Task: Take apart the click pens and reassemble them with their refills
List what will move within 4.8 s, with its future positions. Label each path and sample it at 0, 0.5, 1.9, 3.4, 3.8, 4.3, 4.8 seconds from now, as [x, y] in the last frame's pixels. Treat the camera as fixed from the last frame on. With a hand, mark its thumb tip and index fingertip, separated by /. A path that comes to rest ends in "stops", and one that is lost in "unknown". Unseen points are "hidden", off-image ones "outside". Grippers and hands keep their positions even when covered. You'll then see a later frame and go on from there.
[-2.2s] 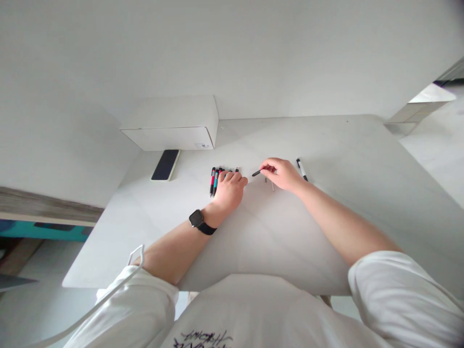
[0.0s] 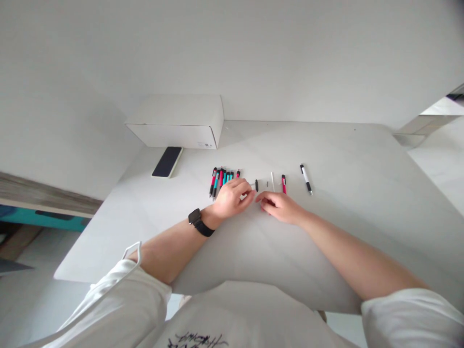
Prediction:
left hand: [254, 193]/[250, 197] [246, 188]/[247, 189] [254, 188]/[254, 186] stops
right hand: [263, 206]/[257, 205] [270, 181]/[259, 184] [266, 190]/[263, 189] [266, 189]/[265, 187] [266, 188]/[265, 187] [276, 180]/[272, 178] [269, 184]/[268, 184]

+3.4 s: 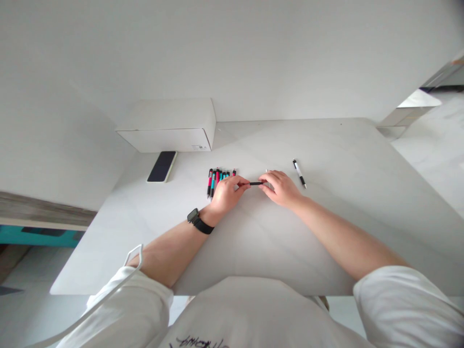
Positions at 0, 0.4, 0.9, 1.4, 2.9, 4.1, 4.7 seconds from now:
white pen refill: [266, 171] [266, 171] [266, 171] hidden [255, 194] [269, 171] [262, 176]
right hand: [261, 186]/[260, 184] [261, 184]/[260, 184] [270, 177]/[266, 174] [264, 181]/[263, 181] [265, 191]/[262, 194] [271, 170]/[269, 172] [263, 179]/[259, 176]

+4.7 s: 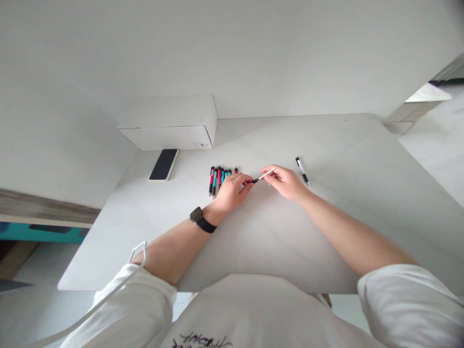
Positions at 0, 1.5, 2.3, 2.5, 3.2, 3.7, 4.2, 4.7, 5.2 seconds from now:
black pen grip section: [254, 181] [253, 181] [253, 181] [253, 181] [258, 198] stops
white pen refill: [265, 174] [260, 173] [260, 173] [261, 173] [269, 198] stops
red pen barrel: hidden [276, 174] [276, 170] [275, 170] [267, 176] [261, 184] [255, 180] [258, 178] [260, 175]
small white clicker piece: [269, 186] [269, 186] [269, 186] [269, 186] [269, 186] [269, 185] [269, 185] [270, 172] hidden
left hand: [252, 184]/[254, 182] [251, 184]/[253, 181] [251, 184]/[253, 182] [251, 184]/[253, 181] [258, 194]/[257, 188] [255, 187]/[256, 185] stops
right hand: [266, 177]/[262, 174] [277, 178]/[272, 173] [279, 173]/[272, 167] [276, 174]/[271, 170] [270, 175]/[267, 174] [267, 177]/[261, 177] [271, 187]/[269, 186] [270, 174]/[272, 172] [267, 178]/[264, 168]

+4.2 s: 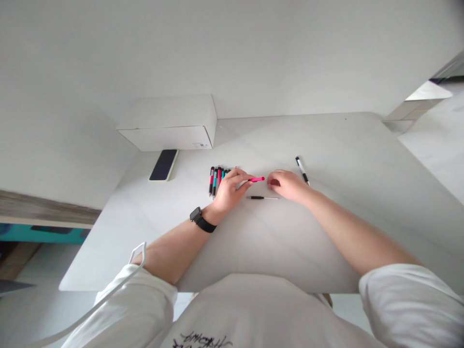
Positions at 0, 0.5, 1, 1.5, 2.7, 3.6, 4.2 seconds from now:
black pen grip section: [257, 197] [257, 197] [257, 197] [257, 197] [247, 177] [250, 180] [254, 184]
white pen refill: [269, 198] [269, 198] [269, 198] [269, 198] [257, 174] [257, 179] hidden
red pen barrel: [254, 180] [258, 178] [259, 175] [271, 169] [269, 171] [264, 179] [263, 182]
small white clicker piece: [269, 185] [270, 172] hidden hidden hidden hidden hidden
right hand: [271, 187]/[269, 186] [270, 173]/[272, 172] [267, 178]/[264, 168] [274, 167]/[271, 167] [272, 172]/[264, 169] [269, 179]/[259, 178] [267, 183]/[261, 184]

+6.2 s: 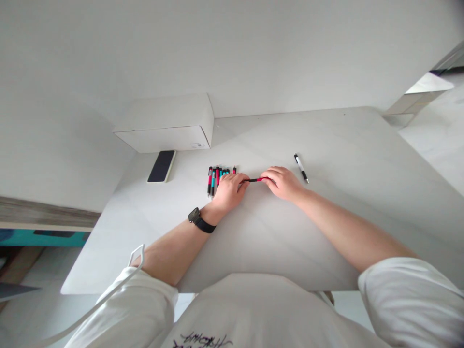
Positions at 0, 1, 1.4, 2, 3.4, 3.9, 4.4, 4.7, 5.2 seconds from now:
black pen grip section: [252, 180] [252, 180] [251, 181] [253, 183] [307, 142] [297, 147] [306, 171] [307, 171] [311, 169]
silver pen tip: hidden hidden hidden [246, 183] [297, 139] [283, 151] [300, 181] [303, 181] [307, 179]
red pen barrel: [263, 179] [263, 180] [263, 180] [263, 183] [311, 147] [308, 145] [302, 158] [302, 157] [307, 156]
right hand: [264, 180]/[260, 180] [264, 181]/[260, 181] [263, 182]/[260, 181] [263, 185]/[259, 185] [308, 148]/[309, 144] [307, 144]/[310, 144] [298, 155]/[296, 146] [298, 155]/[295, 145] [301, 152]/[300, 143]

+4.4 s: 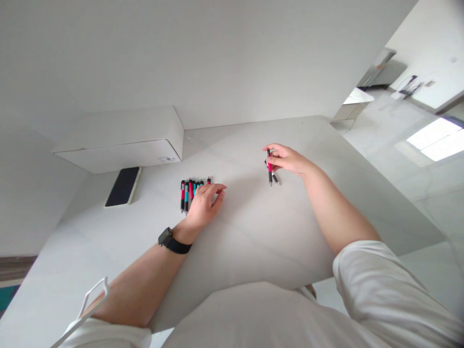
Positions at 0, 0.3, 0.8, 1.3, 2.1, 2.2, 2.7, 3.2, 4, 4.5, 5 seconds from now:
black pen grip section: [270, 177] [272, 176] [276, 174] [282, 175] [281, 178] stops
silver pen tip: [271, 185] [273, 184] [277, 182] [282, 181] hidden hidden hidden hidden [280, 183] stops
red pen barrel: [270, 163] [270, 163] [274, 161] [279, 163] hidden hidden hidden hidden [271, 168] stops
red and black click pen: [209, 181] [209, 181] [209, 181] [209, 181] [209, 181] [209, 181] [211, 186] [213, 192] [231, 188] stops
left hand: [223, 194]/[226, 189] [223, 194]/[227, 189] [223, 194]/[227, 190] [223, 194]/[227, 191] [223, 195]/[227, 191] [223, 195]/[227, 191] [216, 189]/[219, 183] [217, 194]/[212, 195] [223, 192]/[223, 191] stops
right hand: [266, 161]/[264, 153] [267, 161]/[263, 152] [269, 158]/[268, 149] [275, 161]/[272, 153] [270, 161]/[268, 158] [269, 161]/[267, 159] [272, 162]/[269, 159] [257, 168]/[253, 163] [240, 183]/[245, 191] [239, 186]/[237, 188] [240, 190]/[239, 188]

